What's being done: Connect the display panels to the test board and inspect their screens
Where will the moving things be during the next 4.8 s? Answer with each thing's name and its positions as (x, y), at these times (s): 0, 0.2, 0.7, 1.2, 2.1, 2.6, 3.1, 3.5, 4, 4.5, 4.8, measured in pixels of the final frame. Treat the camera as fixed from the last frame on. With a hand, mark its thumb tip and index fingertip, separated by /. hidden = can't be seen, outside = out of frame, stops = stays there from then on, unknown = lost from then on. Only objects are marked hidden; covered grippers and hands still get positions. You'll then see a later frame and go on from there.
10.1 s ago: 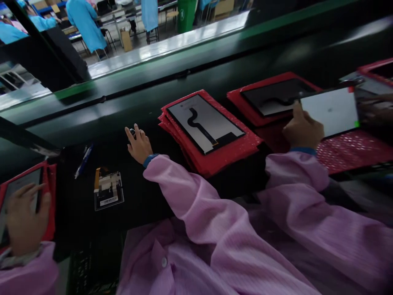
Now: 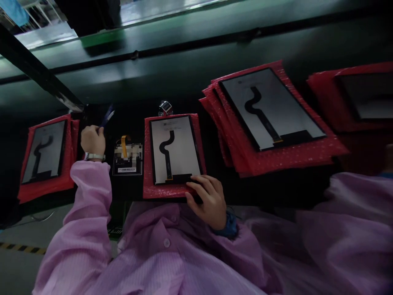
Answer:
blue pen: (106, 120) (103, 109) (215, 213) (291, 210) (210, 172) (187, 189) (186, 210) (174, 192) (112, 127) (118, 124) (118, 124)
blue pen cap: hidden hidden (186, 224) (156, 195) (162, 180) (164, 190) hidden hidden hidden hidden hidden
orange test board flex cable: (124, 145) (124, 145) (124, 145) (124, 145) (124, 145) (124, 145) (124, 145) (124, 145) (124, 145) (127, 127) (123, 117)
left hand: (100, 127)/(99, 130) (107, 140)/(107, 140) (187, 227)/(180, 232) (153, 196)/(154, 208) (160, 183)/(166, 178) (162, 193)/(169, 191) (161, 209)/(167, 205) (153, 197)/(154, 187) (106, 133)/(106, 131) (136, 132)/(142, 135) (129, 122)/(128, 121)
right hand: (189, 191)/(189, 185) (194, 194)/(194, 186) (191, 202)/(191, 221) (232, 176)/(214, 182) (186, 163)/(191, 173) (171, 178)/(171, 190) (164, 198)/(149, 194) (164, 201)/(152, 182) (185, 179)/(182, 174) (171, 139)/(171, 127) (164, 154)/(166, 131)

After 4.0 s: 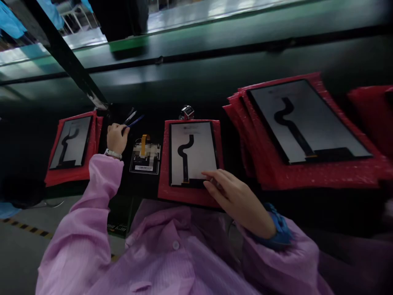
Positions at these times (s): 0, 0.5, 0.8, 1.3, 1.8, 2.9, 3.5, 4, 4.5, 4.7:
blue pen: (133, 124) (141, 121) stops
orange test board flex cable: (144, 144) (151, 124) (148, 115) (162, 135) (166, 144) hidden hidden (158, 139) stops
left hand: (126, 129)/(126, 127) (159, 130)/(163, 134) (153, 121)/(151, 119) (163, 133)/(166, 134) (171, 144)/(168, 149) (174, 152)/(170, 155) (178, 153)/(172, 155) (151, 153)/(153, 152) (158, 170)/(159, 161) (157, 170)/(159, 160)
right hand: (205, 181)/(201, 177) (192, 140)/(192, 129) (181, 155)/(187, 132) (179, 147)/(188, 122) (186, 142)/(183, 155) (177, 153)/(178, 159) (176, 155)/(175, 159) (183, 145)/(178, 140) (197, 139)/(193, 135) (208, 150)/(207, 143)

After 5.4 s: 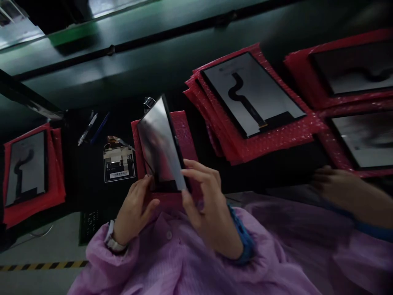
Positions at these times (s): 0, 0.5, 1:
display panel with black ribbon cable: (161, 146) (123, 160) (120, 159)
left hand: (158, 200)/(153, 177) (99, 155)/(107, 136) (97, 160)/(102, 147)
right hand: (189, 187)/(186, 169) (134, 201)/(133, 174) (143, 183)/(144, 161)

